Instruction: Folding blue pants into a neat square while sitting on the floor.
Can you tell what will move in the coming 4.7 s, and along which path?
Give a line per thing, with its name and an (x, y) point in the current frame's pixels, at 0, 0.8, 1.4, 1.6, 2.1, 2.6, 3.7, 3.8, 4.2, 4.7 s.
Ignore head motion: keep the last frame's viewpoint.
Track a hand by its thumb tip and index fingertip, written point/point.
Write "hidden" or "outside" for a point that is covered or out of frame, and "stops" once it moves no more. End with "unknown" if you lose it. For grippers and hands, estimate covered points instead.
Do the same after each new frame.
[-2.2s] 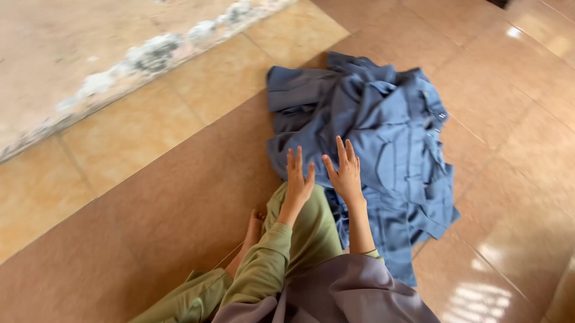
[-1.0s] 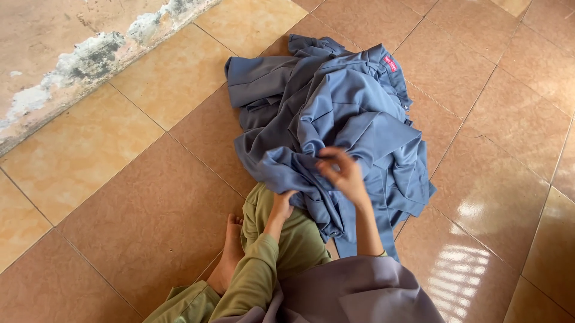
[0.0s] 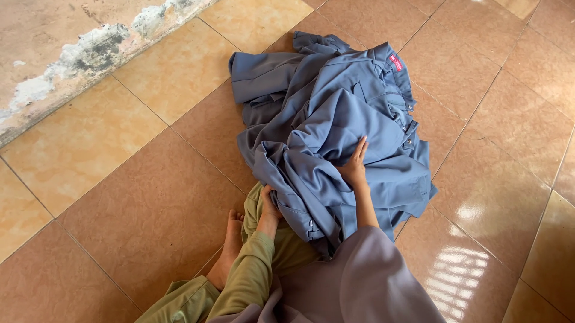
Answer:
blue pants: (323, 161) (302, 170) (167, 193) (102, 238) (119, 231) (137, 226) (106, 248) (102, 251) (92, 243) (134, 218)
left hand: (274, 183)/(282, 179) (272, 179)/(282, 178) (152, 213)/(163, 205) (100, 255)/(110, 244) (183, 259)/(145, 267) (126, 292)/(127, 289) (111, 314)/(92, 306) (113, 311)/(93, 303) (116, 300)/(99, 291) (141, 288)/(118, 295)
right hand: (328, 165)/(366, 133) (323, 166)/(319, 160) (210, 166)/(200, 161) (155, 190)/(142, 186) (175, 268)/(167, 233) (193, 216)/(195, 209) (174, 223)/(155, 215) (169, 208)/(154, 205) (139, 213)/(148, 164) (131, 222)/(150, 193)

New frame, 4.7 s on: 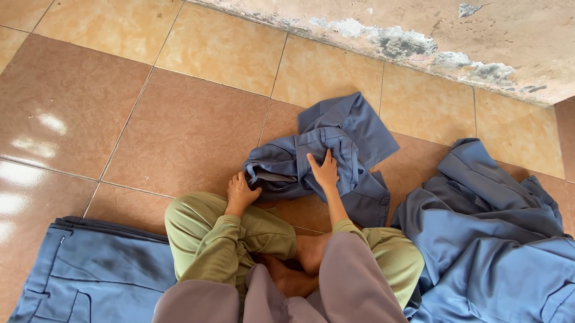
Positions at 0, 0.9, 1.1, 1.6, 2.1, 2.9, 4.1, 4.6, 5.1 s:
blue pants: (323, 157) (329, 154) (322, 151) (321, 164) (323, 168) (326, 168) (320, 162) (323, 163) (305, 152)
left hand: (259, 189)/(245, 175) (253, 164)/(246, 164) (250, 159)/(242, 168) (276, 168)/(277, 160) (277, 164)/(272, 156) (264, 153)/(265, 156) (242, 142)/(206, 120) (293, 182)/(295, 167) (272, 166)/(277, 160)
right hand: (308, 153)/(328, 150) (373, 138)/(374, 136) (340, 140)/(360, 115) (295, 190)/(285, 196) (346, 204)/(348, 203) (373, 202)/(368, 182) (366, 174)/(368, 171) (307, 186)/(312, 176) (294, 176)/(304, 162)

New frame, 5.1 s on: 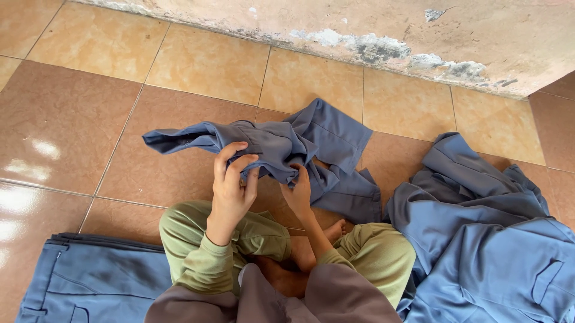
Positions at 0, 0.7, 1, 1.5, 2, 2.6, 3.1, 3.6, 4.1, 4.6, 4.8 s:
blue pants: (287, 151) (281, 154) (284, 152) (278, 173) (302, 149) (280, 165) (280, 164) (281, 165) (277, 166) (258, 160) (252, 168)
left hand: (254, 162)/(257, 154) (249, 162)/(247, 157) (234, 159)/(230, 154) (229, 156)/(221, 154) (209, 150)/(194, 150) (213, 177)/(204, 168) (270, 203)/(273, 189) (255, 182)/(255, 177) (242, 161)/(247, 161) (207, 146)/(228, 134) (202, 138)/(212, 129)
right hand: (282, 177)/(291, 163) (280, 179)/(296, 167) (341, 146)/(350, 137) (323, 204)/(325, 198) (410, 138)/(409, 127) (334, 205)/(334, 197) (334, 202)/(333, 197) (337, 198)/(335, 198) (343, 190)/(347, 185) (357, 187)/(360, 182) (353, 187)/(355, 181)

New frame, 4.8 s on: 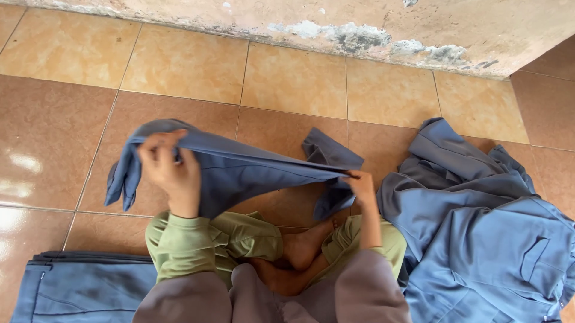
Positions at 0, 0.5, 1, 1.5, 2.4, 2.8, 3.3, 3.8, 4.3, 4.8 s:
blue pants: (235, 169) (238, 185) (219, 180) (221, 169) (258, 131) (241, 138) (241, 155) (209, 153) (202, 156) (201, 158)
left hand: (176, 144)/(185, 134) (159, 144)/(157, 121) (143, 132)/(142, 118) (130, 125)/(128, 117) (177, 100)/(159, 84) (138, 166)/(140, 159) (250, 203)/(243, 171) (186, 181)/(182, 166) (238, 197)/(236, 187) (236, 195)/(234, 194)
right hand: (341, 179)/(343, 173) (347, 192)/(348, 193) (319, 212)/(317, 209) (359, 164)/(369, 161) (434, 133)/(437, 129) (366, 189)/(362, 180) (339, 194)/(350, 183) (331, 190)/(337, 186) (338, 189)/(346, 186) (346, 188)/(347, 196)

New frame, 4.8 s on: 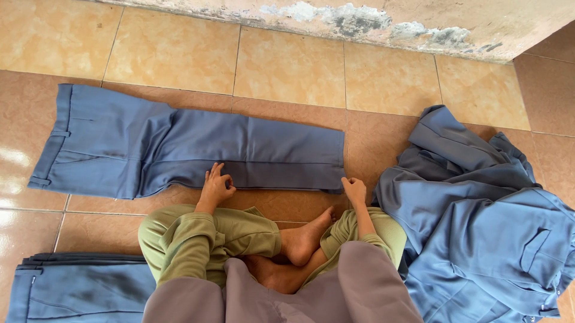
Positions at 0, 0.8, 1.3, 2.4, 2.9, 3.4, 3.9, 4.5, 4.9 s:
blue pants: (193, 150) (194, 148) (192, 149) (193, 148) (175, 147) (175, 149) (261, 154) (280, 156) (264, 155)
left hand: (231, 188)/(229, 186) (229, 191)/(227, 189) (235, 191)/(232, 171) (288, 175)/(282, 167) (189, 156)/(184, 147) (197, 178)/(181, 166) (221, 174)/(208, 159) (230, 178)/(215, 161) (277, 164)/(274, 169)
right hand: (344, 179)/(345, 187) (336, 187)/(340, 186) (340, 176)/(344, 175) (295, 195)/(297, 185) (304, 187)/(307, 181) (276, 179)/(286, 173) (368, 185)/(370, 166) (353, 171)/(358, 161) (311, 190)/(307, 174)

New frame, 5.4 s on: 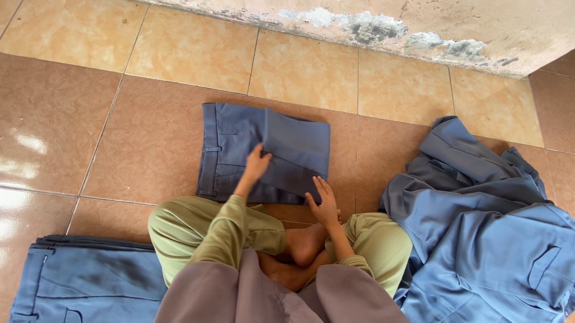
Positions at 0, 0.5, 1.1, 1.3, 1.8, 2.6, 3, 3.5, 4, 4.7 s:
blue pants: (266, 154) (254, 154) (265, 153) (272, 151) (272, 152) (278, 157) (278, 156) (278, 155) (278, 155) (361, 135)
left hand: (271, 155)/(266, 143) (215, 174)/(196, 164) (253, 197)/(265, 168) (230, 169)/(230, 147) (254, 189)/(235, 186) (252, 190)/(241, 186) (249, 183)/(239, 183) (248, 182)/(237, 176) (246, 183)/(234, 184) (254, 181)/(249, 179)
right hand: (306, 194)/(313, 176) (300, 187)/(307, 173) (293, 207)/(295, 201) (278, 209)/(277, 205) (309, 183)/(321, 174) (309, 188)/(312, 184) (310, 184)/(313, 181) (312, 178)/(317, 180) (312, 175)/(329, 174) (368, 140)/(378, 137)

